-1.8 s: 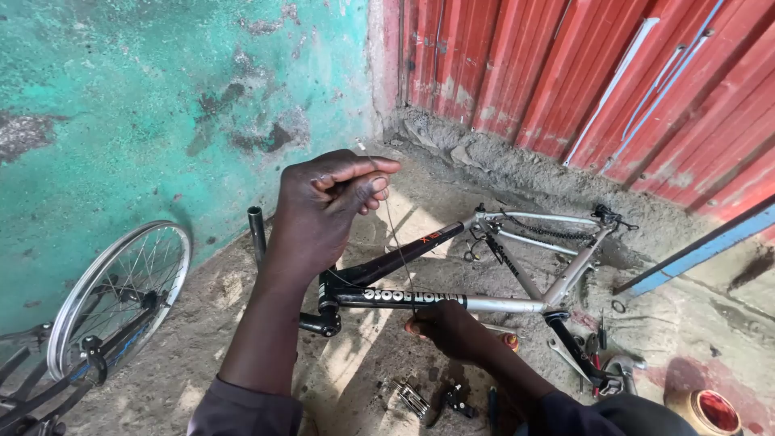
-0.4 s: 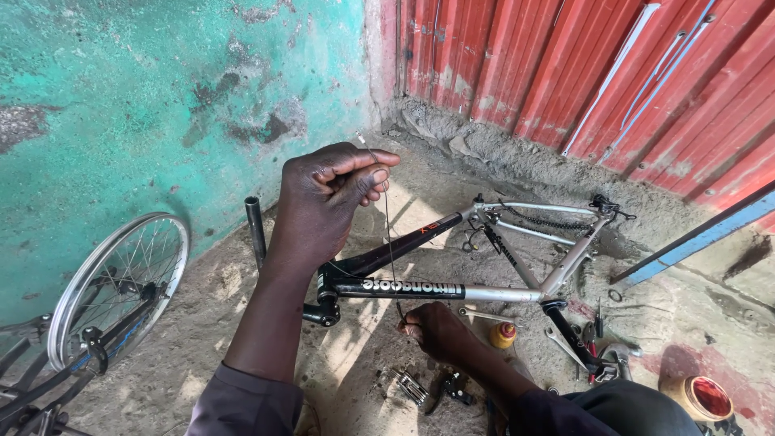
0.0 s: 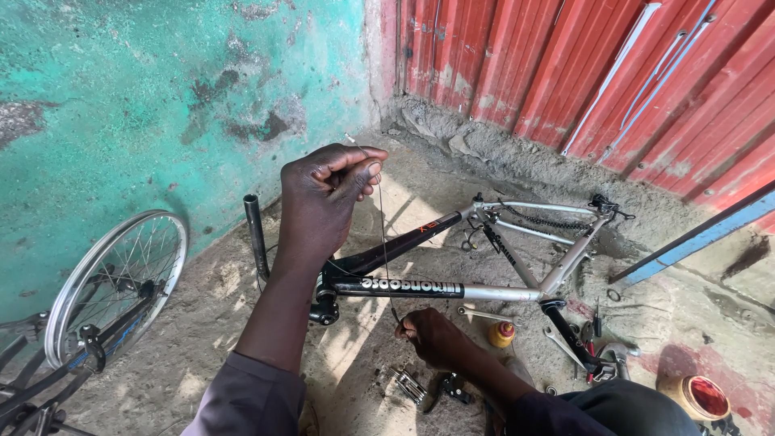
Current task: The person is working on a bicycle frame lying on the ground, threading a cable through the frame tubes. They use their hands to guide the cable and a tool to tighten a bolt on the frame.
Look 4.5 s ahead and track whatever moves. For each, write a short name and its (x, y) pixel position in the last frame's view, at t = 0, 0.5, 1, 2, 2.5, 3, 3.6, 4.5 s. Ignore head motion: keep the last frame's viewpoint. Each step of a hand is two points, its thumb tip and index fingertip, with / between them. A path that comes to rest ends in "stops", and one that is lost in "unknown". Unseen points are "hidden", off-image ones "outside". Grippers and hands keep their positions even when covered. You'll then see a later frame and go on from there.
thin steel bicycle cable: (385, 246) (377, 243) (391, 243) (405, 247) (404, 247) (401, 247) (400, 248) (386, 243)
short black cable housing: (397, 319) (395, 325) (397, 320) (401, 315) (403, 315) (406, 321) (403, 322) (426, 300)
left hand: (377, 168)/(381, 158) (364, 166)/(366, 156) (385, 169)/(391, 160) (405, 182)/(417, 167) (403, 180)/(411, 169) (395, 171)/(400, 155) (398, 173)/(404, 160) (362, 186)/(371, 172)
right hand: (406, 336)/(402, 339) (407, 339)/(401, 348) (400, 336)/(399, 342) (406, 334)/(401, 336) (405, 333)/(403, 336) (404, 336)/(409, 340) (406, 334)/(407, 341) (426, 309)/(430, 314)

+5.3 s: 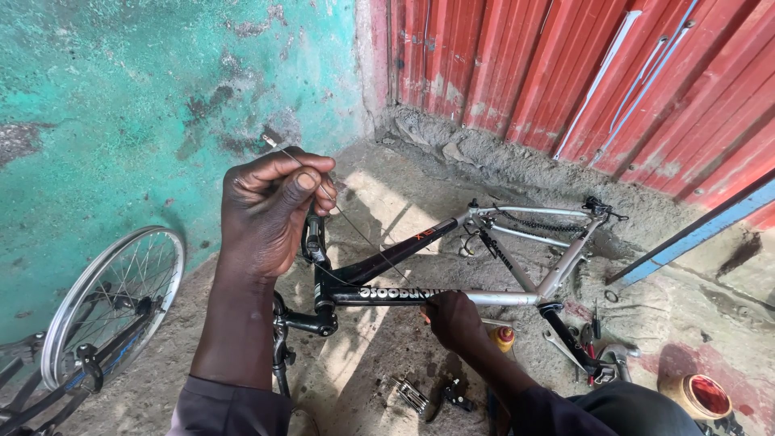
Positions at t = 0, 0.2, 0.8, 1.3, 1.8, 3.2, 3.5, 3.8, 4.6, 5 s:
thin steel bicycle cable: (369, 242) (369, 242) (354, 248) (345, 247) (349, 246) (356, 244) (333, 244) (332, 244) (430, 228) (511, 212)
short black cable housing: (425, 300) (422, 308) (395, 338) (391, 344) (393, 342) (386, 357) (385, 349) (392, 343) (403, 338) (400, 349)
left hand: (314, 173)/(327, 163) (320, 171)/(331, 157) (318, 161)/(316, 146) (303, 162)/(300, 149) (307, 163)/(305, 151) (328, 165)/(328, 151) (279, 154)/(276, 144) (265, 153)/(260, 143) (438, 193)/(443, 180) (513, 237)/(519, 219)
right hand: (431, 317)/(434, 319) (422, 314)/(436, 307) (407, 347)/(405, 353) (403, 361)/(398, 365) (409, 368)/(403, 361) (398, 379)/(395, 389) (392, 373)/(390, 372) (399, 364)/(399, 366) (412, 362)/(409, 358) (409, 353)/(409, 355)

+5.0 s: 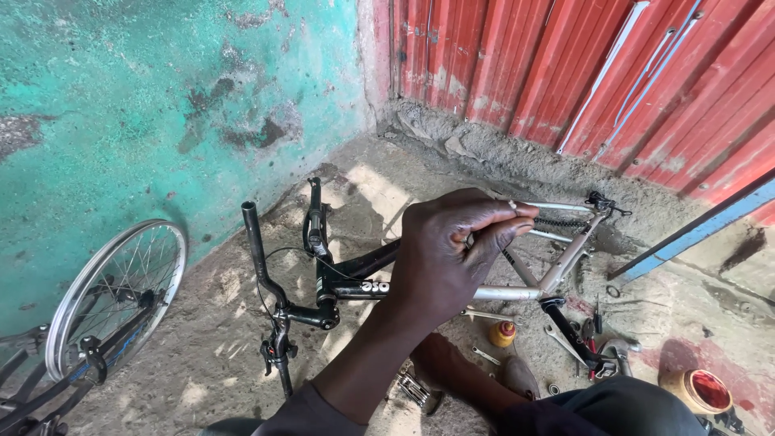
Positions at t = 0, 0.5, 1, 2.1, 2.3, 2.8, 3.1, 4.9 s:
thin steel bicycle cable: (515, 208) (534, 208) (413, 321) (384, 246) (368, 241) (330, 228) (341, 167) (472, 259)
short black cable housing: (401, 346) (398, 361) (394, 376) (416, 329) (419, 317) (415, 309) (446, 259) (535, 189)
left hand: (520, 233)/(527, 215) (521, 231)/(524, 220) (464, 198)/(464, 187) (350, 151)/(352, 135) (292, 138)/(292, 127) (204, 165)/(200, 159) (223, 179)/(225, 175) unknown
right hand: (410, 350)/(411, 353) (393, 363)/(378, 359) (406, 388)/(399, 387) (410, 339)/(418, 356) (426, 327)/(424, 328) (425, 328)/(413, 313) (446, 282)/(436, 292) (522, 199)/(492, 199)

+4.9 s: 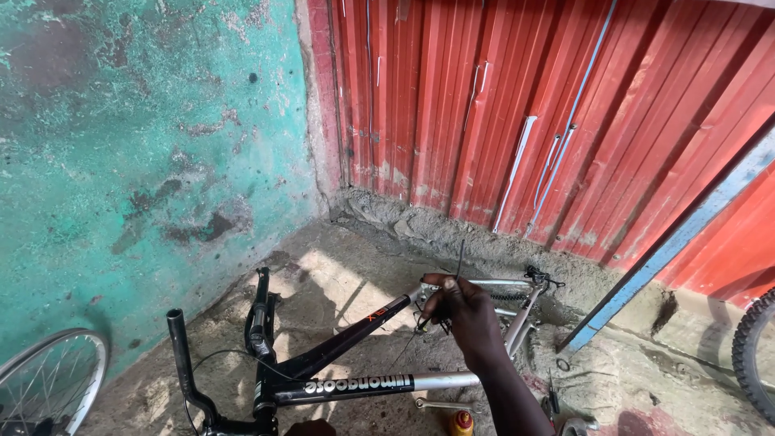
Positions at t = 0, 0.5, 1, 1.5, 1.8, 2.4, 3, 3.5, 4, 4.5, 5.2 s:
thin steel bicycle cable: (409, 339) (401, 246) (386, 359) (373, 283) (346, 305) (354, 314) (312, 292) (448, 240) (352, 308) (344, 360) (387, 382)
short black cable housing: (458, 272) (416, 305) (432, 303) (392, 314) (369, 335) (372, 338) (370, 343) (440, 285) (394, 336) (422, 324) (472, 362)
right hand: (447, 282)/(424, 282) (406, 309)/(389, 320) (430, 295)/(405, 303) (389, 337)/(379, 344) (372, 359)/(364, 364) (369, 356)/(364, 366) (384, 367)/(374, 370) (430, 290)/(409, 298) (394, 346)/(393, 363) (414, 341)/(410, 344) (484, 342)/(474, 346)

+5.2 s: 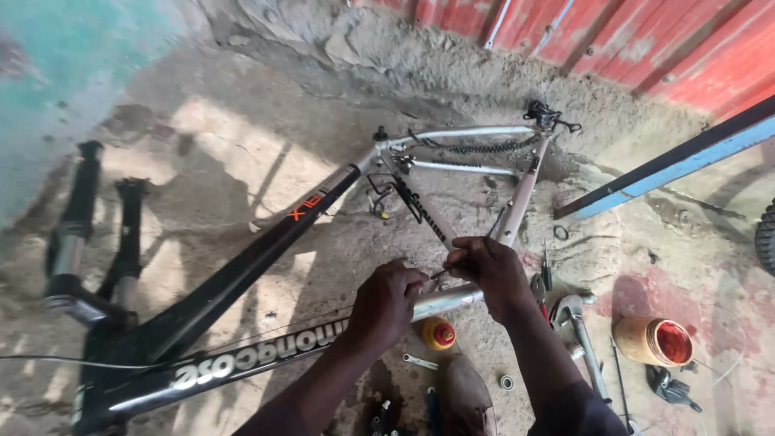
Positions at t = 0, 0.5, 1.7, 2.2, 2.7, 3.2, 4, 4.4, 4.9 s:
thin steel bicycle cable: (333, 314) (336, 315) (349, 305) stops
short black cable housing: (453, 266) (468, 266) (475, 258) (476, 262) (475, 261) (479, 257) (466, 277) stops
left hand: (420, 290)/(424, 282) (420, 286)/(428, 284) (435, 282)/(434, 282) (428, 276)/(435, 277) (430, 277)/(438, 278) (440, 281)/(431, 275) (449, 291)/(443, 286) (448, 290)/(444, 285) (449, 290)/(436, 290)
right hand: (470, 239)/(455, 242) (473, 249)/(468, 255) (482, 246)/(480, 250) (490, 252)/(481, 255) (487, 247)/(484, 256) (502, 241)/(489, 233) (483, 245)/(480, 237) (482, 245)/(479, 247) (478, 235)/(481, 226)

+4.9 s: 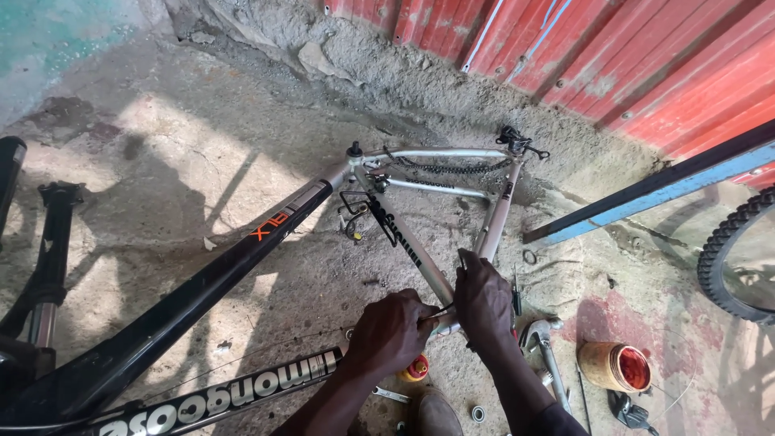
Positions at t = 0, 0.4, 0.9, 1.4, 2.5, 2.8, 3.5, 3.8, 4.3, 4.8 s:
thin steel bicycle cable: (315, 338) (315, 337) (314, 336) (317, 337) (371, 324) (374, 324) (387, 324) (386, 323) (389, 325) (390, 328)
short black cable housing: (447, 309) (447, 310) (448, 311) (449, 314) (443, 311) (444, 310) (450, 310) (450, 311) (465, 296) (463, 301)
left hand: (431, 325)/(416, 325) (432, 324)/(421, 322) (431, 324)/(423, 320) (421, 292)/(423, 284) (444, 263)/(440, 267) (439, 262)/(435, 267) (438, 266)/(431, 265) (434, 263)/(430, 266) (436, 264)/(428, 265) (445, 261)/(429, 256)
right hand: (461, 266)/(464, 256) (460, 274)/(462, 273) (460, 275)/(463, 282) (463, 283)/(456, 281) (462, 276)/(460, 282) (461, 279)/(463, 288) (454, 281)/(463, 288) (454, 281)/(462, 291) (453, 306)/(462, 296) (454, 313)/(465, 299)

